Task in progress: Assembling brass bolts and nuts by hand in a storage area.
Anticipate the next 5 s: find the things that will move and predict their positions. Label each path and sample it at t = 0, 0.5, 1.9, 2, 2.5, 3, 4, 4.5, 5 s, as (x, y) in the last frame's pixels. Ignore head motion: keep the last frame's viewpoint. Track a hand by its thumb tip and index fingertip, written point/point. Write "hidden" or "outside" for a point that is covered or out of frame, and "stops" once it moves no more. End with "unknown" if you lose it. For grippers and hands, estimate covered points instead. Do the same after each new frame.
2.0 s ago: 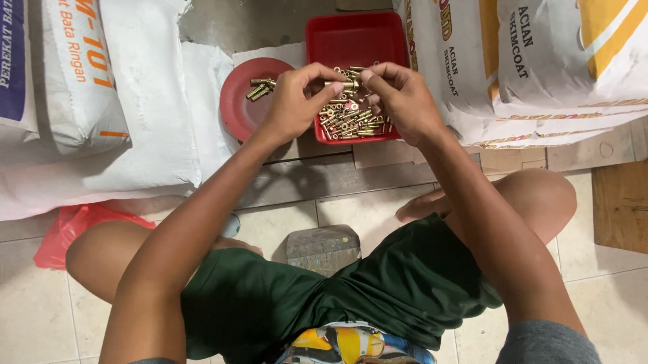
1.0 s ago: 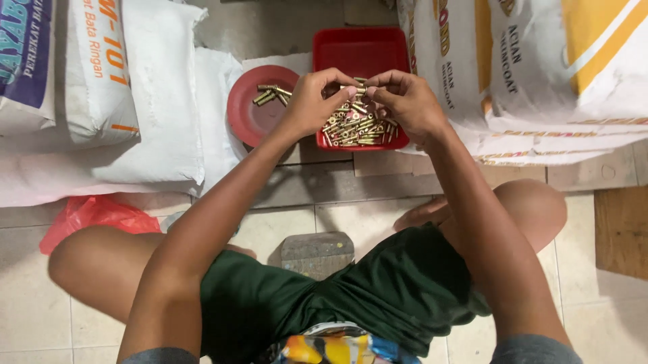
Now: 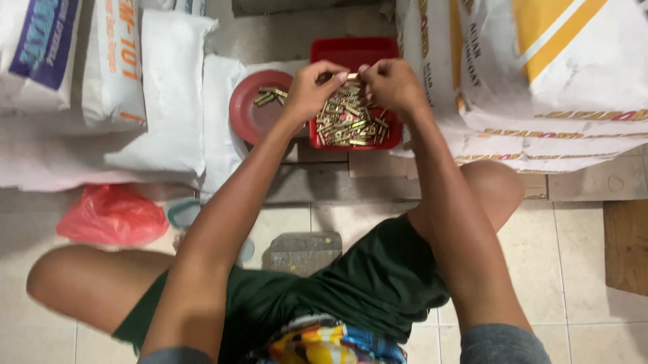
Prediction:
brass anchor bolt with nut: (348, 76) (351, 80) (333, 80) (334, 82) (344, 73) (337, 80) (335, 90) (334, 84) (323, 78)
left hand: (344, 77)/(347, 75) (347, 80)/(351, 78) (333, 79)/(337, 78) (331, 81)/(334, 78) (342, 73)/(346, 72) (336, 81)/(340, 79) (336, 90)/(340, 85) (331, 85)/(335, 80) (322, 79)/(328, 74)
right hand: (362, 67)/(362, 87) (373, 76)/(363, 88) (347, 79)/(344, 81) (345, 83)/(344, 82) (356, 73)/(353, 74) (349, 79)/(347, 80) (346, 90)/(346, 88) (343, 89)/(345, 77) (332, 76)/(334, 70)

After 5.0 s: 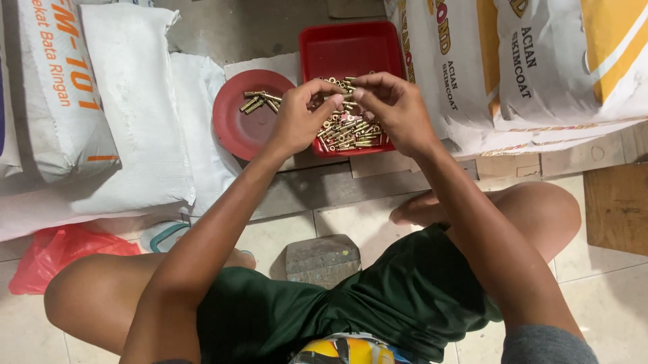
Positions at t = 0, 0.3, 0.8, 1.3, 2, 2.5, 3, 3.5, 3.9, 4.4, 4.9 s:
brass anchor bolt with nut: (341, 96) (342, 98) (340, 96) (334, 92) (337, 90) (335, 90) (333, 93) (335, 89) (324, 97) (331, 101) (323, 100)
left hand: (340, 97)/(345, 89) (342, 98)/(344, 93) (343, 98)/(347, 93) (343, 94)/(344, 89) (346, 89)/(348, 86) (344, 90)/(346, 86) (341, 92)/(345, 84) (343, 90)/(345, 81) (334, 106)/(332, 99) (338, 102)/(335, 94) (330, 102)/(329, 91)
right hand: (354, 94)/(354, 86) (355, 100)/(355, 89) (354, 99)/(355, 90) (352, 100)/(352, 88) (357, 85)/(352, 99) (352, 99)/(354, 87) (351, 93)/(348, 85) (350, 100)/(355, 81) (339, 107)/(338, 90) (344, 101)/(348, 90) (334, 99)/(334, 88)

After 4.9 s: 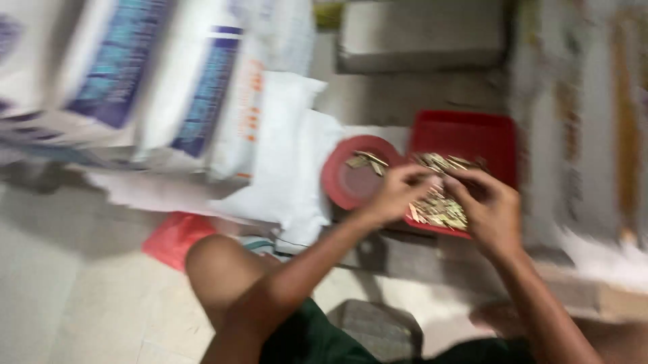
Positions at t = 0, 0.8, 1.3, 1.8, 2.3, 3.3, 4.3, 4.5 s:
left hand: (437, 182)/(437, 172) (441, 183)/(439, 179) (438, 180)/(446, 193) (446, 187)/(441, 188) (439, 178)/(445, 177) (468, 181)/(472, 165) (378, 165)/(385, 164) (362, 183)/(369, 178)
right hand: (442, 182)/(445, 172) (458, 185)/(463, 163) (447, 197)/(451, 182) (452, 192)/(448, 186) (472, 180)/(478, 169) (507, 180)/(506, 178) (391, 171)/(379, 167) (384, 176)/(380, 172)

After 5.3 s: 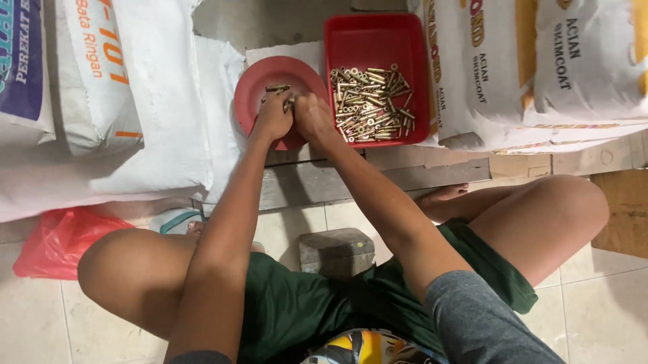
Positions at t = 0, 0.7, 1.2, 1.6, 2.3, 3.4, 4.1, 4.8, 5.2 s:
brass anchor bolt with nut: (289, 102) (393, 55) (385, 92) (358, 108) (365, 87) (368, 86) (370, 85) (375, 77) (372, 77)
left hand: (292, 106)/(295, 91) (388, 63)/(389, 47) (382, 105)/(381, 97) (366, 113)/(365, 106) (370, 89)/(375, 81) (373, 88)/(379, 80) (376, 87)/(379, 76) (381, 81)/(382, 77) (380, 80)/(380, 76)
right hand: (299, 110)/(301, 107) (389, 74)/(388, 81) (401, 95)/(393, 86) (379, 106)/(375, 104) (381, 93)/(379, 83) (386, 90)/(383, 93) (387, 89)/(384, 82) (392, 86)/(392, 71) (393, 81)/(390, 77)

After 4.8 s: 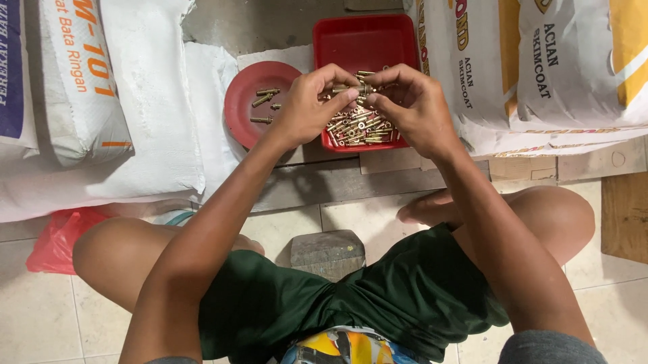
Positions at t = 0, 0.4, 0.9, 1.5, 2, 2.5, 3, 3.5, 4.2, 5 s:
brass anchor bolt with nut: (350, 89) (347, 89) (347, 91) (347, 88) (343, 95) (351, 92) (362, 105) (357, 101) (350, 101) (349, 103)
left hand: (356, 93)/(358, 88) (355, 92)/(355, 88) (354, 93)/(353, 89) (353, 92)/(354, 87) (354, 96)/(359, 91) (357, 99)/(356, 87) (366, 113)/(366, 105) (364, 110)/(369, 95) (355, 110)/(353, 100) (356, 107)/(350, 98)
right hand: (367, 98)/(367, 82) (368, 93)/(366, 88) (362, 101)/(360, 85) (363, 95)/(361, 83) (362, 101)/(358, 91) (368, 95)/(363, 93) (375, 106)/(367, 111) (368, 108)/(366, 104) (360, 102)/(359, 103) (362, 107)/(364, 98)

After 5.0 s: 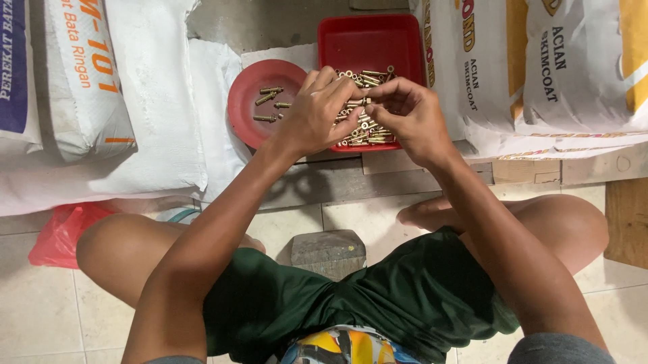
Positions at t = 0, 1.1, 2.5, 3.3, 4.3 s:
brass anchor bolt with nut: (353, 103) (349, 101) (353, 107) (367, 96) (371, 89)
left hand: (361, 107)/(355, 98) (355, 106)/(349, 95) (360, 117)/(356, 102) (371, 92)/(358, 109) (380, 84)/(370, 110)
right hand: (367, 107)/(369, 99) (362, 106)/(364, 97) (368, 106)/(363, 115) (377, 97)/(379, 101) (370, 102)/(371, 89)

